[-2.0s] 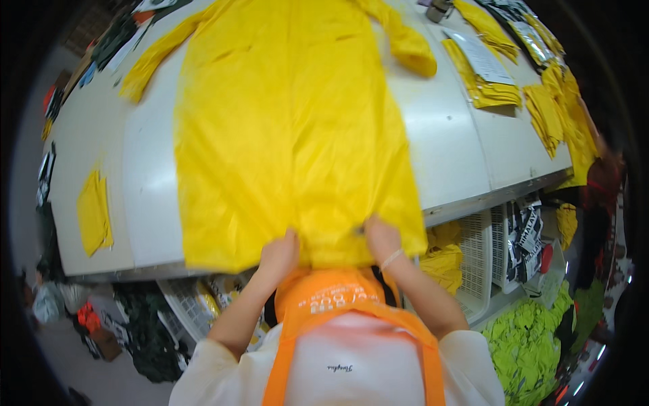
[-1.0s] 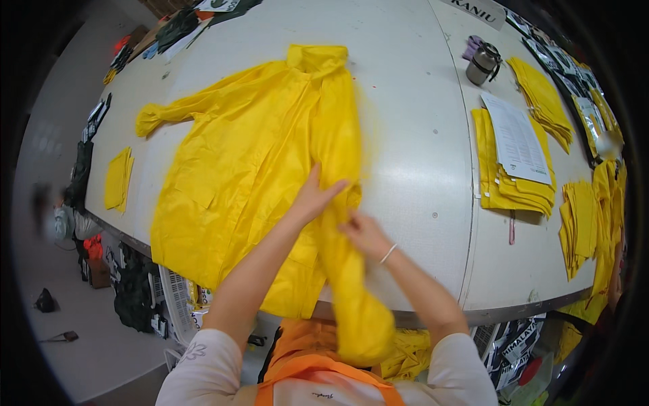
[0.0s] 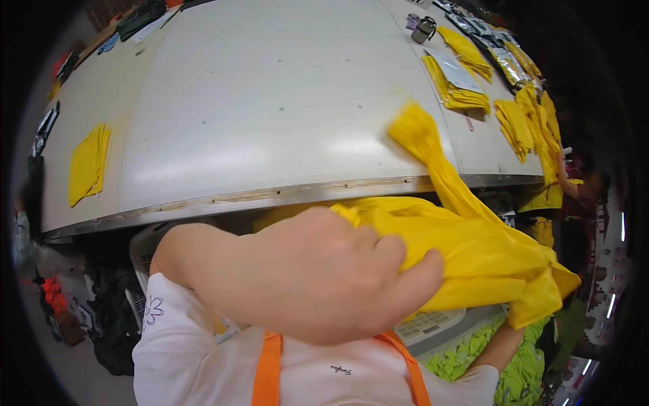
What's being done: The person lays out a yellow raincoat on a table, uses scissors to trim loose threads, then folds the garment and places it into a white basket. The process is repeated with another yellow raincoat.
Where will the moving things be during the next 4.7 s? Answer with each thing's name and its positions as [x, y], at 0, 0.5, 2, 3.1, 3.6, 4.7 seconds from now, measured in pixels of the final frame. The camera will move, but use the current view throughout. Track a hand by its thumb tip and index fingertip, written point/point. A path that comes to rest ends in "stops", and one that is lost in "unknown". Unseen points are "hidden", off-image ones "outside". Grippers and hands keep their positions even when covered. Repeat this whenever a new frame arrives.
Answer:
yellow raincoat: [461, 254] [248, 97] [210, 127] [286, 104] [354, 82] [358, 85]
left hand: [376, 288]/[403, 262] [108, 258]/[126, 252] [124, 192]/[113, 196] [204, 163]/[197, 146] [362, 70]/[353, 57] [425, 76]/[418, 68]
right hand: [545, 232]/[557, 221] outside [260, 123]/[256, 104] [409, 91]/[420, 95] [419, 98]/[419, 101] [433, 108]/[436, 114]

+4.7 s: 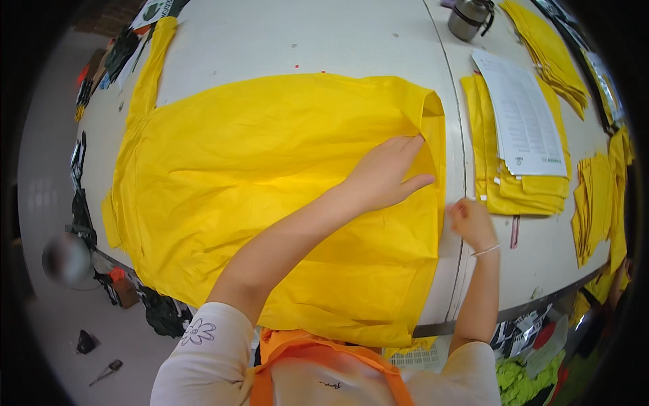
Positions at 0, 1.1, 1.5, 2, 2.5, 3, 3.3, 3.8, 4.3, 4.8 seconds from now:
yellow raincoat: [284, 203] [301, 220] [272, 233] [222, 237] [212, 227] [186, 256] [193, 222] [188, 220] [180, 223] [173, 223]
left hand: [423, 174]/[416, 144] [219, 177]/[205, 156] [212, 169]/[201, 153] [162, 267]/[152, 264] [158, 280]/[165, 275] [115, 276]/[123, 268] [120, 249]/[122, 244] [138, 246]/[141, 250] [145, 247]/[143, 246] [142, 248]/[137, 241]
right hand: [450, 202]/[456, 208] [422, 305]/[433, 314] [431, 328]/[446, 302] [463, 307]/[463, 299] [433, 305]/[432, 305] [490, 277]/[489, 278] [431, 181]/[451, 179] [299, 228]/[293, 206] [178, 289]/[185, 279] [234, 209]/[262, 192]

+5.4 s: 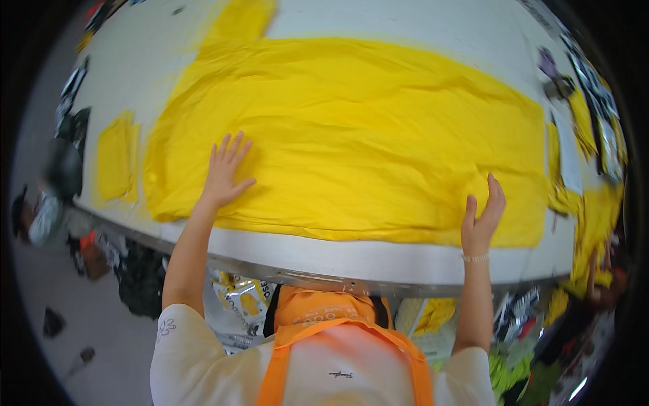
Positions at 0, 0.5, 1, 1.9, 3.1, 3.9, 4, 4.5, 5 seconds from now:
yellow raincoat: [350, 142] [335, 129] [376, 129] [338, 206] [236, 197] [336, 205] [347, 207] [398, 198] [405, 194]
left hand: [255, 178]/[250, 142] [217, 89]/[194, 68] [185, 68]/[179, 67] [210, 234]/[202, 221] [178, 168]/[164, 146] [244, 185]/[218, 154] [258, 193]/[231, 163] unknown
right hand: [466, 195]/[481, 175] [472, 96]/[466, 76] [508, 112]/[506, 102] [464, 224]/[471, 197] unknown

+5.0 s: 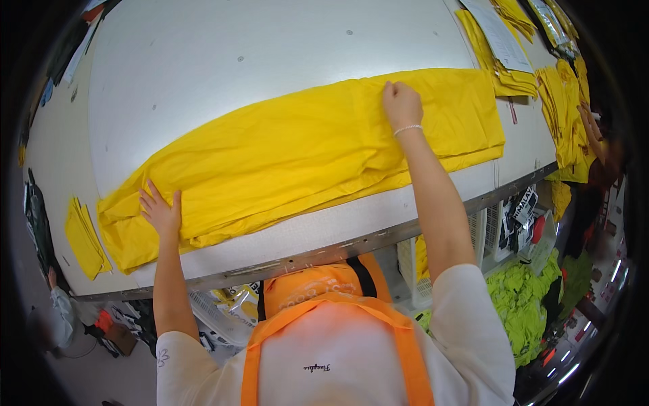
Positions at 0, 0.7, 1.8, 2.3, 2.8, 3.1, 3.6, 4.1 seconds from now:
yellow raincoat: [299, 152] [241, 176] [156, 220] [158, 217] [157, 214] [151, 224] [139, 233] [139, 232]
right hand: [379, 84]/[390, 96] [442, 126]/[429, 117] [163, 144]/[175, 137] [194, 137]/[217, 130] [129, 186]/[152, 166] [147, 196]/[166, 179] [103, 207]/[110, 198] [102, 198]/[101, 187]

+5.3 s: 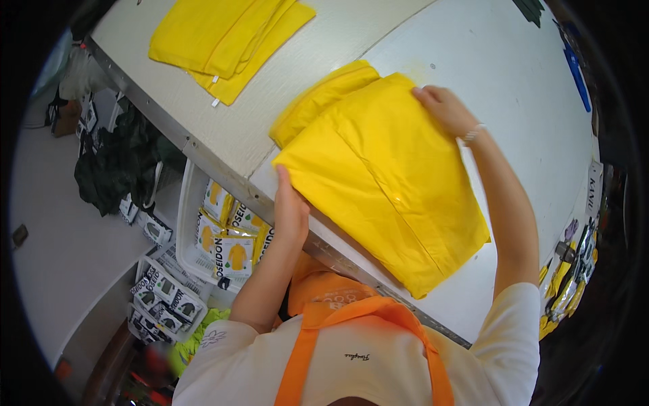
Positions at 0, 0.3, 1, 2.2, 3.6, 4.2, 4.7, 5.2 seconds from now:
yellow raincoat: [375, 178] [379, 172] [375, 177] [423, 223] [416, 223] [445, 223] [436, 232] [436, 229]
left hand: [291, 171]/[299, 162] [323, 200]/[301, 174] [340, 157]/[330, 119] [420, 236]/[433, 213] [408, 195]/[419, 167] [430, 176]/[423, 163] [382, 275]/[387, 267] [421, 246]/[440, 213]
right hand: [417, 88]/[419, 100] [425, 115]/[428, 121] [370, 110]/[370, 80] [462, 247]/[488, 223] [442, 195]/[461, 175] [491, 215]/[489, 203] [437, 282]/[442, 279] [457, 218]/[478, 206]

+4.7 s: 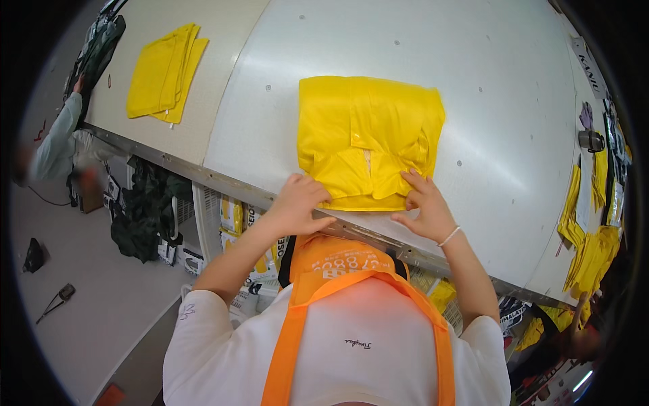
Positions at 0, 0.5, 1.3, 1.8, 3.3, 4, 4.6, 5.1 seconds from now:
yellow raincoat: [368, 142] [371, 141] [362, 142] [351, 184] [257, 84] [385, 142] [363, 201] [334, 172]
flat yellow zip pouch: [160, 73] [160, 73] [160, 73] [160, 73] [146, 82] [240, 97] [314, 101] [299, 98]
left hand: [325, 206]/[325, 195] [367, 166]/[363, 122] [366, 166]/[357, 122] [319, 205]/[304, 202] [189, 75]/[184, 76] [293, 142]/[294, 122] [317, 140]/[318, 136] [263, 138]/[266, 126]
right hand: [405, 201]/[411, 196] [388, 119]/[412, 99] [393, 131]/[427, 116] [399, 171]/[413, 160] [270, 121]/[256, 79] [380, 164]/[399, 140] [370, 252]/[374, 212] [342, 187]/[345, 151]

